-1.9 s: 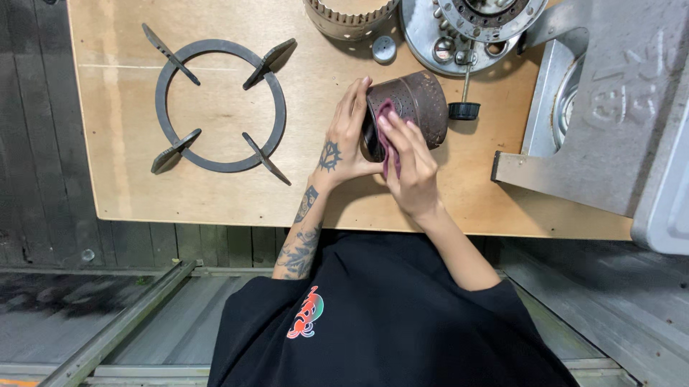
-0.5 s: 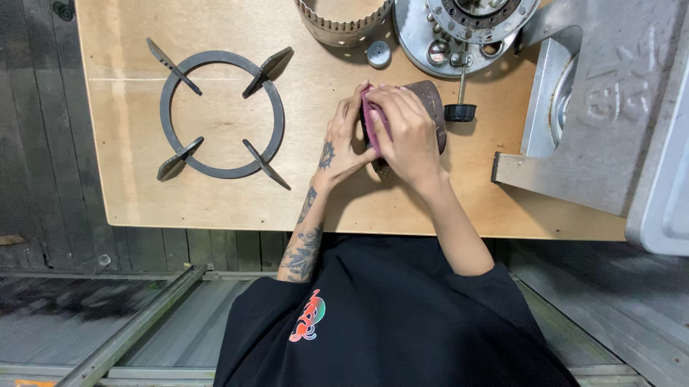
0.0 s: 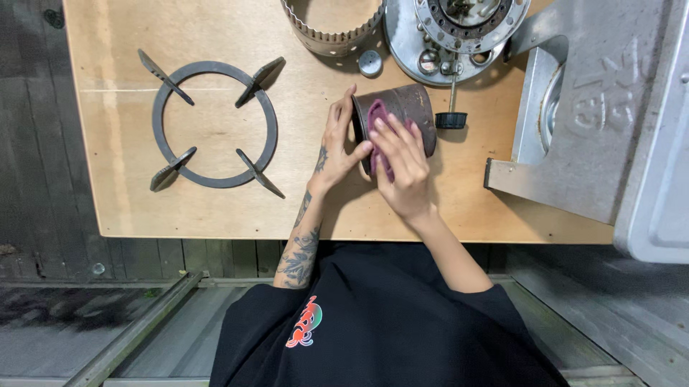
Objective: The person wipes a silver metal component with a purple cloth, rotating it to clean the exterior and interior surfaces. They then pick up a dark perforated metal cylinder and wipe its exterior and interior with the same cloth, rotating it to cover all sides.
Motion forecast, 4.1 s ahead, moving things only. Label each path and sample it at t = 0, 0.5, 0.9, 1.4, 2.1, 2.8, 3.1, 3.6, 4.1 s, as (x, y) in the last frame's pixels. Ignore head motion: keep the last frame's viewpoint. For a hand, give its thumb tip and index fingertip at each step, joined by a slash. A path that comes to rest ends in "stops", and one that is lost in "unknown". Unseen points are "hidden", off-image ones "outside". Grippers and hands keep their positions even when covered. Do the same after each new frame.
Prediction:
purple cloth: (378, 134) (378, 142) (391, 125) (376, 136) (396, 122) (373, 141) (383, 165) (427, 195) (441, 123)
left hand: (376, 145)/(351, 88) (379, 147)/(350, 83) (381, 156)/(354, 90) (378, 138)/(347, 82) (377, 152)/(352, 94) (377, 160)/(352, 90) (376, 159)/(349, 89) (377, 138)/(364, 87) (385, 138)/(356, 76)
right hand: (379, 156)/(377, 132) (382, 162)/(378, 139) (402, 135)/(393, 118) (383, 153)/(374, 126) (394, 137)/(396, 115) (377, 160)/(373, 130) (385, 177)/(382, 158) (438, 185)/(443, 159) (428, 131)/(454, 104)

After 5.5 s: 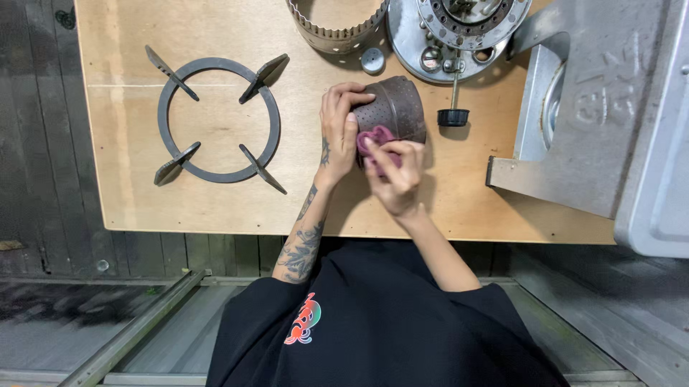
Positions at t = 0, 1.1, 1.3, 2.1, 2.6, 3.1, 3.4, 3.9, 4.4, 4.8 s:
purple cloth: (377, 147) (385, 152) (408, 143) (392, 141) (410, 130) (412, 115) (384, 142) (426, 122) (377, 158) (381, 146)
left hand: (353, 110)/(367, 96) (363, 114)/(352, 90) (366, 125)/(355, 95) (363, 117)/(351, 95) (357, 115)/(348, 95) (365, 123)/(352, 99) (355, 114)/(349, 93) (353, 113)/(371, 91) (340, 97)/(366, 95) (366, 122)/(365, 91)
right hand: (367, 157)/(369, 139) (375, 170)/(376, 156) (398, 148)/(401, 134) (387, 150)/(388, 135) (404, 138)/(407, 123) (404, 118)/(407, 104) (372, 156)/(371, 140) (413, 126)/(418, 109) (365, 171)/(362, 156) (371, 156)/(367, 143)

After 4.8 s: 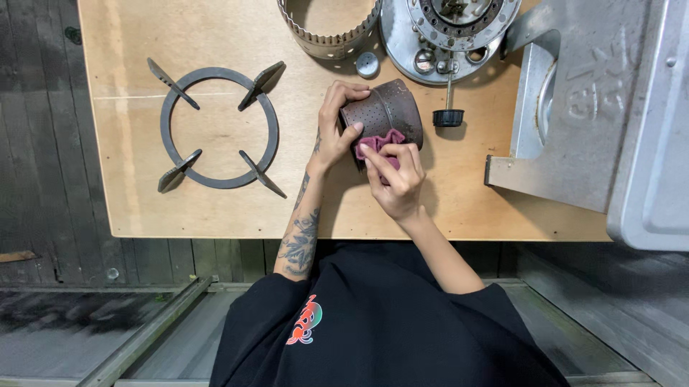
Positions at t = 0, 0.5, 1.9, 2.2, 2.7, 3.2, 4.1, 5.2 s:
dark perforated metal cylinder: (381, 118) (378, 121) (376, 123) (374, 130) (364, 126) (368, 141) (365, 142) (382, 153)
purple cloth: (379, 148) (380, 167) (423, 114) (401, 123) (397, 145) (399, 146) (406, 173) (414, 177)
left hand: (363, 125)/(362, 96) (355, 122)/(358, 94) (357, 120)/(345, 103) (342, 125)/(332, 103) (367, 130)/(332, 81) (358, 144)/(334, 93) (343, 154)/(347, 114) (376, 177)/(363, 121)
right hand: (370, 159)/(365, 146) (369, 172)/(366, 165) (416, 117)/(420, 102) (404, 136)/(397, 120) (396, 144)/(396, 139) (389, 160)/(395, 145) (395, 192)/(397, 176) (400, 188)/(405, 178)

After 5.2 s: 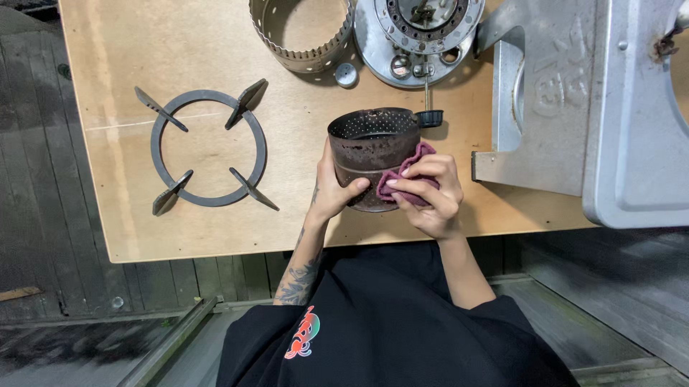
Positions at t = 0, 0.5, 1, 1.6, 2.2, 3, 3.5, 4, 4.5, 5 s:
dark perforated metal cylinder: (372, 159) (339, 174) (369, 179) (377, 178) (380, 188) (383, 190) (381, 188) (376, 185) (381, 189) (369, 170)
purple cloth: (404, 180) (416, 190) (451, 174) (455, 170) (453, 176) (465, 174) (458, 175) (456, 167) (462, 171) (464, 163)
left hand: (367, 182)/(353, 131) (287, 173)/(328, 152) (331, 200)/(346, 152) (381, 225)/(341, 150) (387, 235)/(368, 173) (384, 239)/(367, 174) (383, 231)/(362, 166) (382, 230)/(361, 164) (384, 233)/(363, 168) (369, 226)/(320, 138)
right hand: (391, 192)/(394, 181) (395, 188)/(397, 180) (457, 170)/(457, 155) (443, 156)/(438, 144) (429, 162)/(435, 160) (435, 159)/(437, 154) (431, 155)/(433, 152) (427, 162)/(432, 145) (434, 159)/(435, 151) (468, 140)/(464, 130)

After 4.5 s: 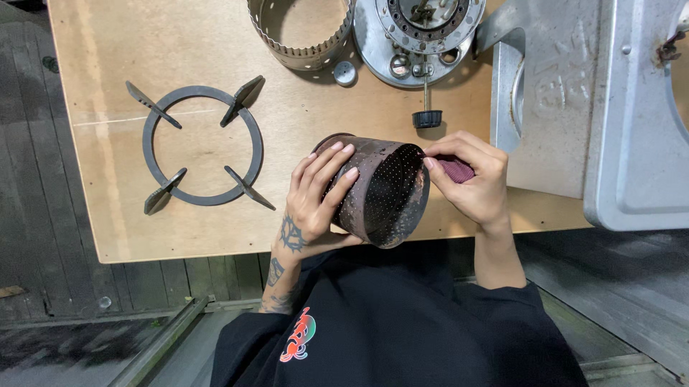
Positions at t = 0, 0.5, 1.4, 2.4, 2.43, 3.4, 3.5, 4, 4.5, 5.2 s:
dark perforated metal cylinder: (375, 189) (363, 170) (365, 164) (361, 124) (364, 126) (375, 137) (369, 136) (384, 156) (374, 135) (386, 159)
purple cloth: (455, 170) (457, 162) (404, 185) (452, 146) (440, 146) (382, 107) (426, 164) (446, 137) (441, 136) (452, 145)
left hand: (379, 233)/(356, 168) (363, 226)/(313, 138) (338, 184)/(337, 138) (314, 143)/(353, 130) (317, 145)/(356, 131) (356, 170)/(338, 126) (349, 167)/(333, 127) (357, 182)/(351, 135) (338, 169)/(321, 121) (384, 208)/(346, 125)
right hand: (427, 158)/(428, 150) (461, 139)/(457, 129) (388, 198)/(394, 191) (469, 165)/(483, 145) (449, 166)/(463, 145) (428, 152)/(417, 142) (429, 153)/(424, 148) (453, 160)/(455, 128) (419, 142)/(436, 132) (426, 137)/(436, 146)

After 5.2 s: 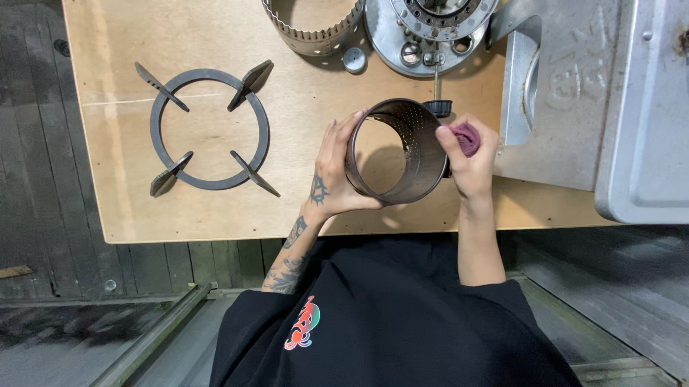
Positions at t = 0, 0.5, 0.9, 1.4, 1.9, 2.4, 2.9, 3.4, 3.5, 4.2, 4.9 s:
dark perforated metal cylinder: (396, 151) (402, 185) (395, 178) (389, 154) (382, 145) (384, 143) (384, 146) (386, 145) (386, 137) stops
purple cloth: (465, 139) (386, 127) (390, 122) (441, 139) (458, 125) (423, 160) (405, 130) (430, 190) (452, 174) (431, 151) (413, 132)
left hand: (392, 201)/(357, 113) (394, 220)/(384, 137) (397, 210)/(380, 136) (385, 201)/(357, 122) (382, 210)/(333, 112) (383, 194)/(356, 108) (386, 189)/(360, 109) (394, 195)/(359, 109) (405, 206)/(373, 116) (401, 160)/(400, 148) (363, 138)/(368, 113)
right hand: (439, 129)/(448, 139) (406, 153)/(401, 131) (412, 140)/(403, 119) (442, 141)/(446, 128) (448, 128)/(471, 105) (416, 170)/(414, 145) (425, 140)/(408, 112) (438, 191)/(432, 171) (472, 166)/(461, 154) (451, 129)/(446, 130) (443, 153)/(456, 118)

